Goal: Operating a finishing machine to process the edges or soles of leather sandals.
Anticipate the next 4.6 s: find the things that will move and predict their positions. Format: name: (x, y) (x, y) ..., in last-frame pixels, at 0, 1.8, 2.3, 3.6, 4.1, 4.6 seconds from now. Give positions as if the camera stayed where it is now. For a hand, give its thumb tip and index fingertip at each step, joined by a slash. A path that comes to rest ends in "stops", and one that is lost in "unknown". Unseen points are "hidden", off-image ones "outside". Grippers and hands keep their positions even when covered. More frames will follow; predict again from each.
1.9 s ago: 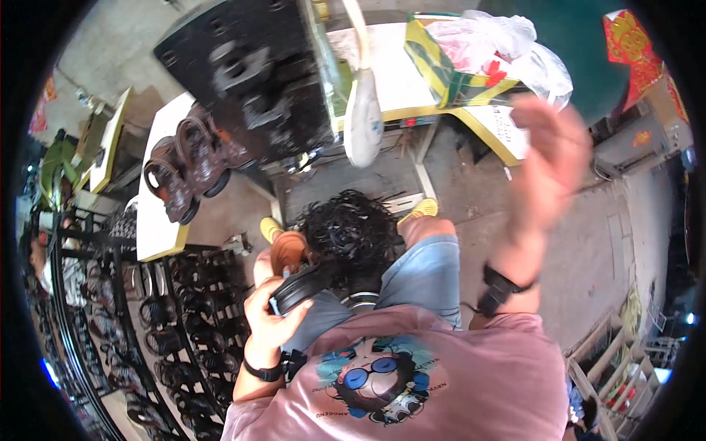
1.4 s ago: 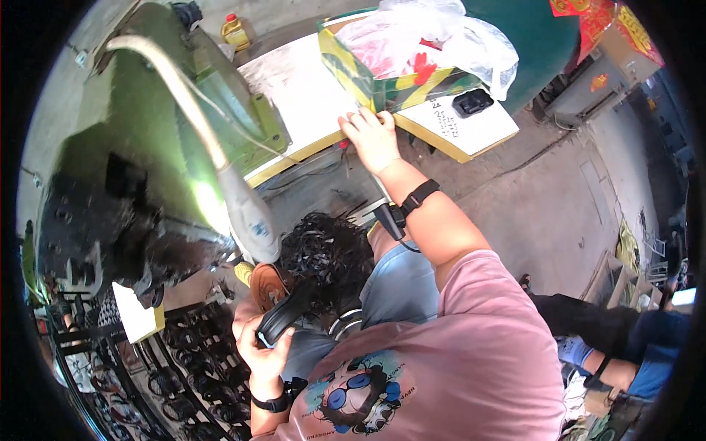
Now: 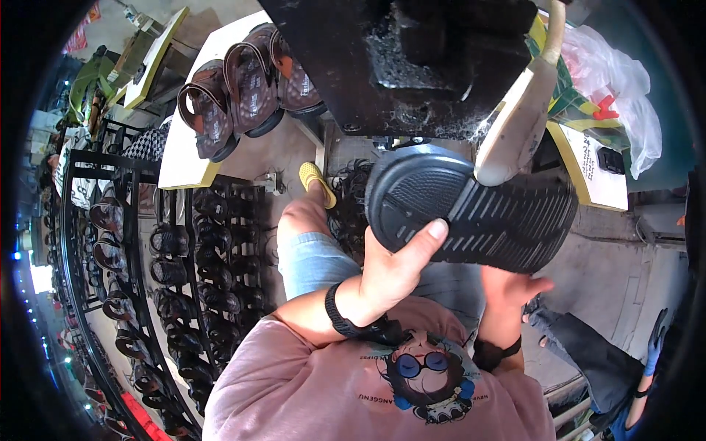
brown leather sandal with black sole: (469, 212) (395, 207) (405, 204) (390, 210) (368, 207) (170, 140)
left hand: (435, 225)/(435, 193) (385, 224)/(362, 170) (364, 223)/(351, 175) (374, 197)/(365, 175) (327, 173)/(333, 149) (206, 185)/(188, 165)
right hand: (544, 285)/(519, 220) (395, 196)/(422, 179) (382, 272)/(415, 279) (390, 232)/(430, 173) (394, 218)/(421, 171) (400, 227)/(414, 184)

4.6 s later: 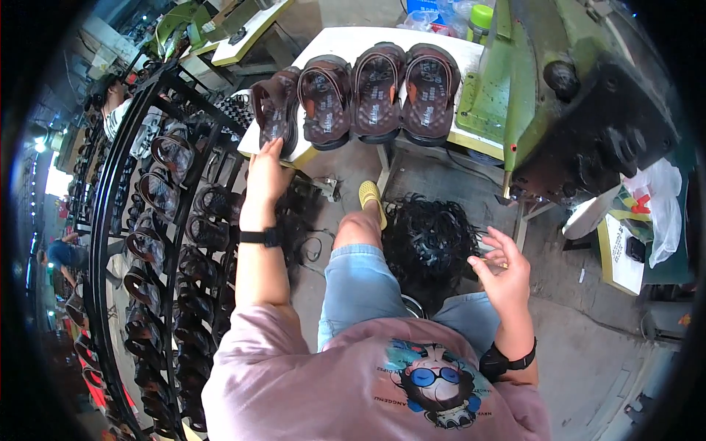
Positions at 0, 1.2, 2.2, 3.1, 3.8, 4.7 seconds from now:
brown leather sandal with black sole: (325, 101) (529, 251) (465, 220) (498, 233) (481, 223) (471, 235)
left hand: (291, 167)/(279, 140) (500, 251)/(504, 224) (439, 234)/(442, 193) (485, 255)/(490, 218) (423, 223)/(433, 196) (469, 234)/(465, 210)
right hand: (468, 261)/(489, 229) (571, 314)/(560, 269) (466, 253)/(486, 219) (498, 225)/(536, 210) (507, 265)/(520, 225) (460, 260)/(501, 222)

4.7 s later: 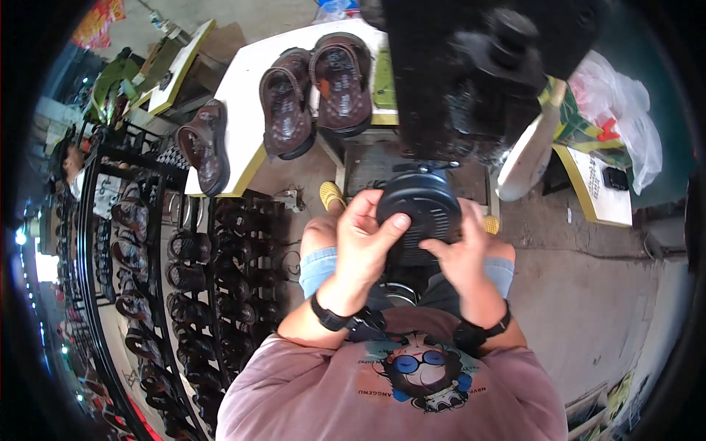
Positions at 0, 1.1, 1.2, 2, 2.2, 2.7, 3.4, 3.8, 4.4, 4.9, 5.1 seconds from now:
brown leather sandal with black sole: (418, 215) (236, 112) stops
brown leather sandal with black sole: (287, 105) (281, 97) (280, 97) (488, 226) (478, 217) (381, 205) (411, 219) (426, 217) (445, 215) (399, 203) (411, 205)
left hand: (404, 219)/(395, 194) (297, 138)/(296, 117) (298, 139)/(297, 117) (464, 237)/(458, 204) (437, 233)/(433, 201) (247, 203)/(284, 151) (394, 236)/(375, 188) (421, 227)/(417, 187) (348, 220)/(356, 196) (380, 204)/(361, 166) (419, 214)/(402, 185)
right hand: (411, 245)/(444, 194) (414, 230)/(428, 197) (412, 231)/(423, 201) (449, 332)/(464, 303) (542, 272)/(517, 224) (445, 245)/(440, 205) (406, 220)/(433, 196) (412, 208)/(456, 156) (479, 244)/(488, 199) (374, 230)/(377, 196) (382, 235)/(396, 190)

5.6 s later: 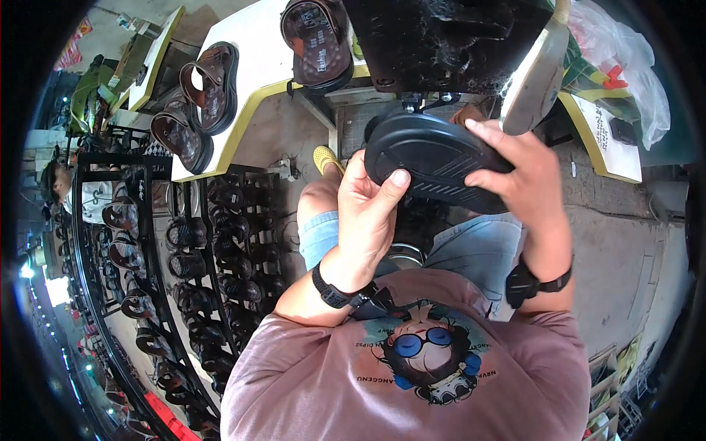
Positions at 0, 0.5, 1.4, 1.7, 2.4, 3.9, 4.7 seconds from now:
brown leather sandal with black sole: (439, 161) (195, 121) (255, 60) stops
brown leather sandal with black sole: (317, 42) (317, 42) (317, 42) (317, 42) (317, 42) (317, 42) (258, 73)
left hand: (400, 174)/(393, 147) (215, 142)/(171, 141) (448, 269)/(470, 255) (443, 251)/(456, 244) (439, 253)/(456, 244) (463, 222)/(460, 204) (262, 112)/(231, 92)
right hand: (460, 182)/(471, 124) (467, 108)/(453, 111) (413, 128)/(409, 137) (413, 125)/(410, 133) (397, 130)/(395, 137) (399, 187)/(403, 177) (379, 181)/(377, 155)

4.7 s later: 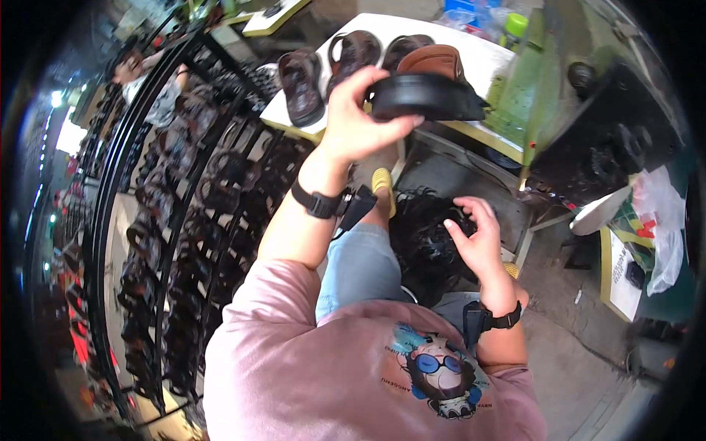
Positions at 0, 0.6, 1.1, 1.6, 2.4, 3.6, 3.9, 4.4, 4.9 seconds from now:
brown leather sandal with black sole: (428, 90) (439, 214) (545, 270) (490, 227) (473, 224) (491, 222) (504, 234) (456, 200) (486, 227)
left hand: (415, 120)/(400, 88) (434, 247)/(463, 183) (519, 261)/(526, 240) (411, 205)/(435, 184) (430, 223)/(428, 187) (426, 204)/(436, 182) (443, 223)/(456, 193) (398, 103)/(375, 85) (495, 222)/(489, 200)
right hand: (448, 224)/(458, 203) (416, 259)/(446, 200) (465, 358)/(480, 328) (530, 293)/(534, 255) (488, 244)/(503, 224) (504, 259)/(521, 227) (519, 272)/(533, 237) (445, 224)/(453, 204) (465, 247)/(519, 227)

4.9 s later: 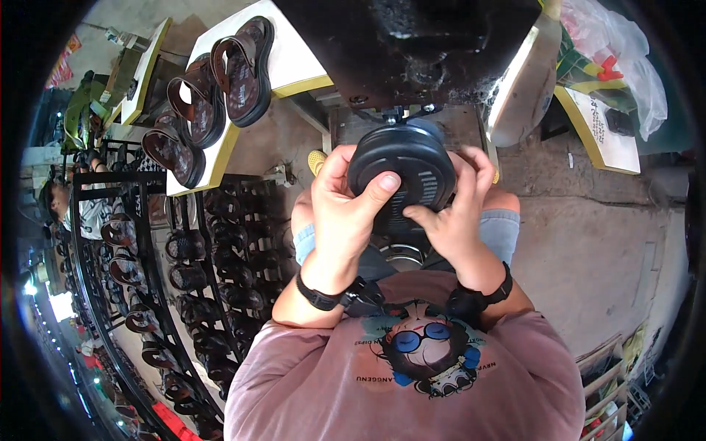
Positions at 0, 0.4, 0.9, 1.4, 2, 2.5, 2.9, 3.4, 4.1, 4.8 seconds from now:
brown leather sandal with black sole: (173, 150) (173, 150) (173, 150) (173, 150) (173, 150) (173, 150) (173, 150) (187, 125) (77, 323) (105, 330)
brown leather sandal with black sole: (197, 101) (197, 101) (197, 101) (197, 101) (197, 101) (197, 101) (197, 101) (225, 89) (68, 267) (91, 280)
brown leather sandal with black sole: (243, 72) (243, 72) (243, 72) (243, 72) (243, 72) (243, 72) (243, 72) (254, 64) (71, 215) (82, 232)
brown leather sandal with black sole: (402, 176) (428, 168) (286, 159) (279, 41) (279, 41) (279, 41) (279, 41) (289, 21) (47, 182) (71, 192)
small red plastic clip: (609, 69) (609, 69) (609, 69) (608, 67) (608, 64) (360, 186) (294, 20) (308, 15) (54, 139) (55, 189)
left hand: (395, 175)/(378, 151) (383, 179)/(388, 151) (272, 205)/(239, 156) (303, 101)/(279, 67) (282, 106)/(269, 91) (308, 90)/(287, 70) (318, 92)/(298, 69) (204, 100)/(193, 107) (78, 307)/(76, 305) (162, 328)/(163, 342)
right hand: (395, 208)/(445, 150) (444, 186)/(454, 125) (397, 187)/(440, 147) (342, 185)/(347, 162) (599, 70)/(596, 51) (374, 178)/(376, 171) (280, 25)/(301, 11) (259, 57)/(279, 36) (55, 211)/(52, 187) (135, 244)/(125, 224)

